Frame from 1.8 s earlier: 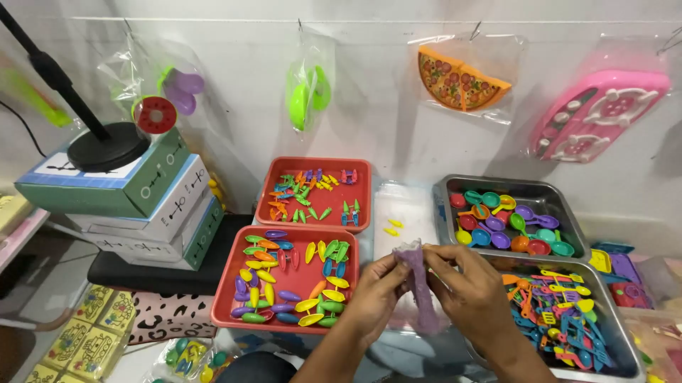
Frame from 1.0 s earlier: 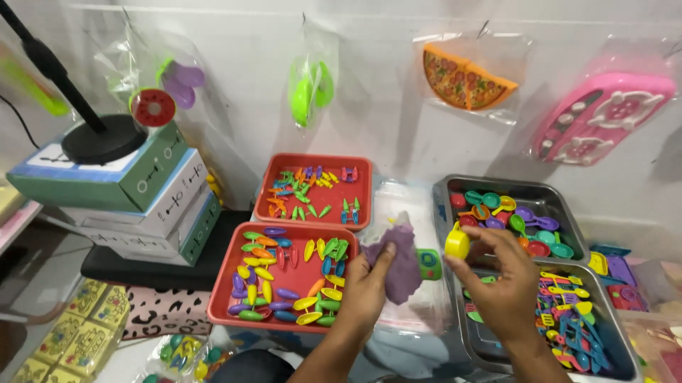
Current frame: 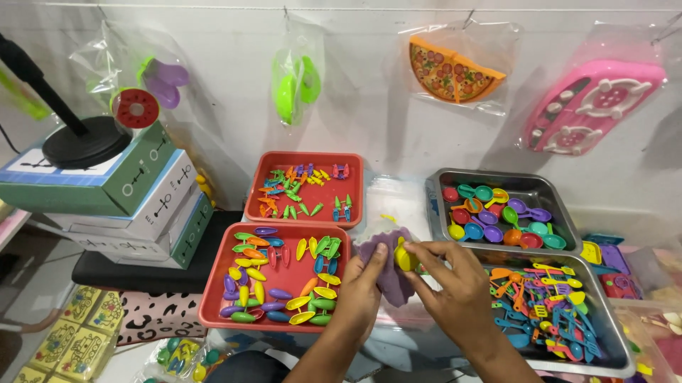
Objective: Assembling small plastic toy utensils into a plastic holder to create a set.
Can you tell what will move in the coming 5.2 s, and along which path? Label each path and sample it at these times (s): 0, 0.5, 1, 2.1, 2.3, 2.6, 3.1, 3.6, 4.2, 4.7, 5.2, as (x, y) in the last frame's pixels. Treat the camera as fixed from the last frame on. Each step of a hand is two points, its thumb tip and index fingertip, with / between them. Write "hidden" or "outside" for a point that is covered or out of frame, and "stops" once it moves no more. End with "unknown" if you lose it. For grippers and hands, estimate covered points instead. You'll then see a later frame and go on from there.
purple cloth: (391, 266) (391, 255) (400, 268) (330, 233) (325, 233) (319, 232) (322, 236) (378, 258) (395, 269) (396, 288) (401, 287)
yellow toy pot: (404, 256) (415, 254) (421, 255) (439, 244) (421, 232) (402, 216) stops
green toy stove: (413, 259) (413, 259) (413, 259) (413, 259) (413, 259) (413, 259) (401, 244) (402, 241) stops
left hand: (380, 250)/(396, 249) (395, 256)/(403, 248) (371, 249)/(397, 243) (296, 220)/(320, 209) (287, 215)/(307, 210) (284, 213)/(304, 210) (290, 215)/(313, 220) (378, 251)/(377, 250) (395, 261)/(383, 249) (398, 277)/(378, 272) (395, 288)/(383, 273)
right hand: (408, 274)/(406, 244) (410, 276)/(419, 239) (425, 277)/(419, 243) (438, 264)/(434, 226) (416, 248)/(426, 236) (393, 232)/(407, 214) (410, 261)/(417, 248) (399, 260)/(395, 226) (409, 277)/(420, 247) (423, 273)/(423, 268) (422, 279)/(424, 276)

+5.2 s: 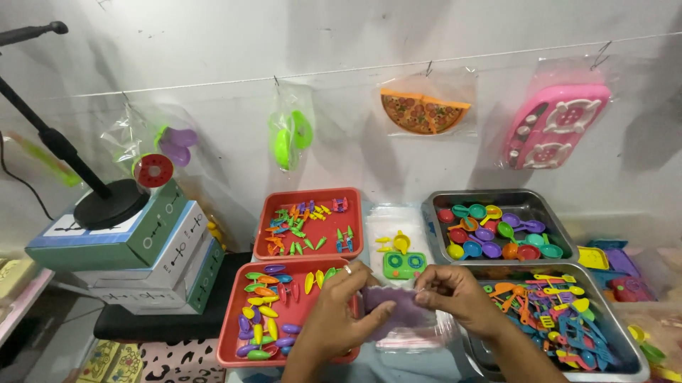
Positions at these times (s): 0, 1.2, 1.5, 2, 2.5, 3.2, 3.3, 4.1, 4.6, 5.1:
purple cloth: (396, 309) (374, 276) (333, 225) (331, 220) (339, 226) (377, 237) (386, 241) (399, 253) (403, 258) (407, 254)
red toy pan: (458, 235) (458, 235) (458, 235) (458, 235) (458, 235) (452, 224) (413, 236) (403, 253) (410, 269) (400, 256)
left hand: (387, 310)/(376, 296) (365, 265)/(365, 254) (317, 233)/(320, 217) (311, 222)/(319, 214) (335, 228)/(343, 229) (373, 240)/(384, 251) (383, 245)/(391, 257) (402, 265)/(400, 257) (398, 269)/(397, 257) (398, 250)/(399, 237)
right hand: (417, 300)/(419, 297) (446, 252)/(460, 220) (513, 224)/(514, 219) (532, 235)/(535, 228) (467, 236)/(468, 228) (449, 218)/(437, 223) (421, 244)/(404, 222) (419, 270)/(414, 263) (424, 273)/(418, 272) (431, 269)/(421, 265)

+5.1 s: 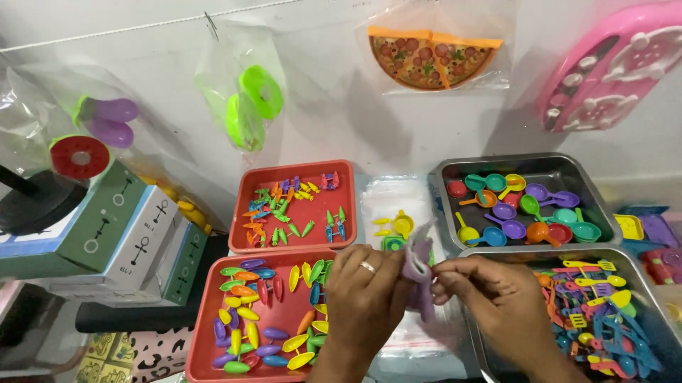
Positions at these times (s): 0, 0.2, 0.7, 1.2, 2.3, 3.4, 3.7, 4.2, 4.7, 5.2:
purple cloth: (419, 274) (392, 256) (404, 264) (434, 282) (405, 265) (421, 272) (400, 273) (336, 236) (317, 253) (327, 255)
red toy pan: (409, 262) (404, 256) (405, 253) (444, 256) (412, 245) hidden hidden (419, 244) (392, 242) (392, 242)
left hand: (406, 268)/(407, 251) (394, 263)/(397, 250) (399, 269)/(407, 268) (429, 285)/(431, 290) (401, 261)/(404, 248) (408, 286)/(421, 264) (387, 272)/(386, 253) (268, 233)/(315, 209) (287, 231)/(304, 227) (305, 228)/(315, 228)
right hand: (449, 282)/(436, 277) (431, 300)/(415, 280) (424, 302)/(419, 286) (449, 272)/(441, 249) (440, 278)/(434, 256) (453, 289)/(441, 277) (437, 293)/(423, 275) (447, 265)/(444, 252) (477, 252)/(456, 267) (611, 310)/(586, 303)

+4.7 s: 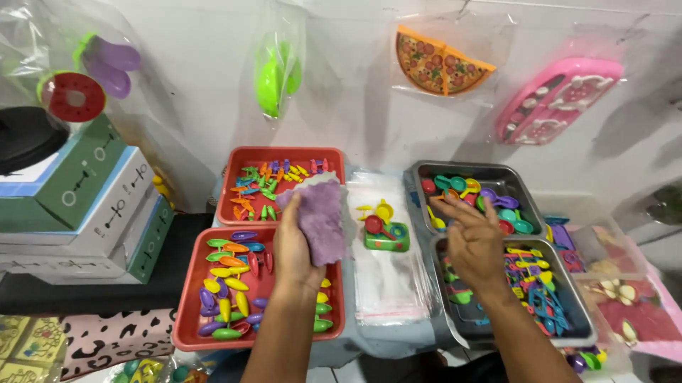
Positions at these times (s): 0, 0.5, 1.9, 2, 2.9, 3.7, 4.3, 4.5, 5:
purple cloth: (320, 218) (329, 221) (389, 262) (382, 254) (404, 257) (399, 250) (412, 268) (412, 272) (401, 248)
green toy utensil set: (458, 287) (458, 287) (426, 263) (416, 257) (434, 245) (429, 277) (443, 278) (440, 279) (462, 256)
left hand: (296, 193)/(307, 194) (313, 193)/(320, 195) (379, 216)/(405, 227) (394, 234)/(400, 231) (394, 226)/(405, 238) (411, 240)/(406, 230) (416, 250)/(415, 256) (412, 243)/(419, 248) (405, 243)/(398, 243)
right hand: (456, 227)/(437, 240) (544, 276)/(530, 269) (446, 257)/(438, 247) (435, 255)/(429, 245) (439, 240)/(441, 233) (421, 251)/(415, 244) (429, 262)/(423, 250) (429, 262)/(427, 253) (459, 236)/(459, 218)

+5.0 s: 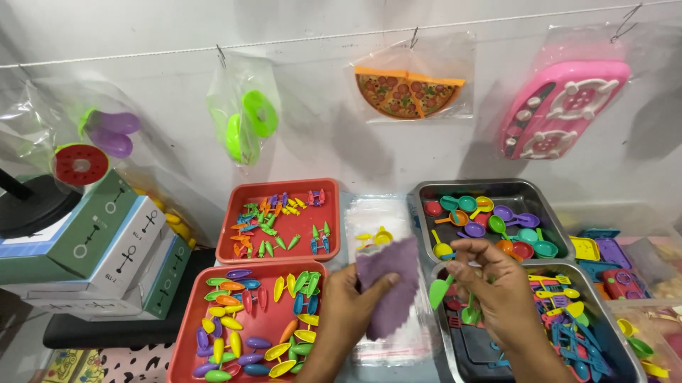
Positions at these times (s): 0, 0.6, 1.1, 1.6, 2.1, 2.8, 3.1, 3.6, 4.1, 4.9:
purple cloth: (389, 285) (399, 294) (413, 294) (410, 302) (405, 310) (396, 270) (402, 286) (400, 276) (393, 288) (390, 277)
green toy utensil set: (455, 293) (420, 290) (433, 287) (435, 303) (431, 315) (449, 254) (424, 267) (450, 246) (426, 262) (429, 263)
left hand: (392, 281)/(386, 280) (404, 294)/(404, 285) (388, 298)/(412, 295) (410, 294)/(402, 306) (400, 300)/(403, 300) (374, 264)/(385, 260) (398, 284)/(401, 283) (379, 266)/(394, 257) (391, 276)/(397, 266) (394, 278)/(390, 253)
right hand: (452, 269)/(454, 247) (428, 285)/(421, 265) (436, 275)/(433, 261) (435, 284)/(428, 270) (428, 291)/(419, 279) (474, 261)/(473, 250) (436, 282)/(439, 284) (466, 263)/(471, 260) (424, 289)/(431, 281) (416, 296)/(412, 290)

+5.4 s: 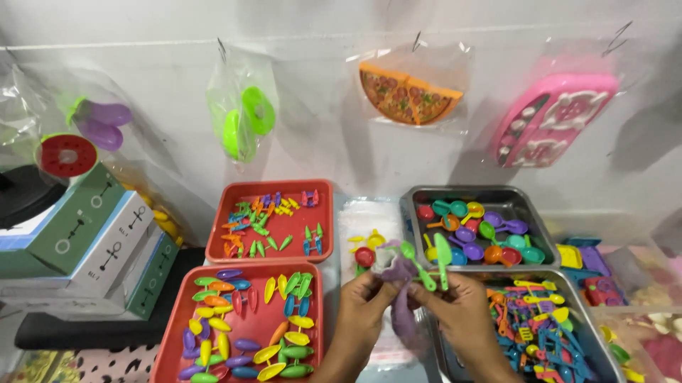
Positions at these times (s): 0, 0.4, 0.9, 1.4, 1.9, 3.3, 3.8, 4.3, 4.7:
purple cloth: (400, 287) (395, 271) (384, 279) (394, 284) (387, 277) (377, 282) (318, 261) (375, 289) (418, 301)
green toy utensil set: (428, 264) (426, 262) (427, 273) (427, 288) (427, 273) (415, 273) (418, 279) hidden hidden
left hand: (397, 287)/(403, 279) (391, 291)/(393, 267) (366, 268)/(384, 262) (401, 287)/(402, 275) (388, 278)/(391, 268) (381, 280)/(387, 280) (261, 246)/(316, 227) (365, 295)/(377, 289) (376, 317)/(373, 313)
right hand: (415, 292)/(412, 285) (422, 285)/(415, 263) (448, 269)/(443, 260) (432, 279)/(433, 274) (439, 276)/(436, 261) (422, 294)/(424, 246) (424, 281)/(424, 262) (404, 300)/(396, 248) (448, 285)/(449, 281)

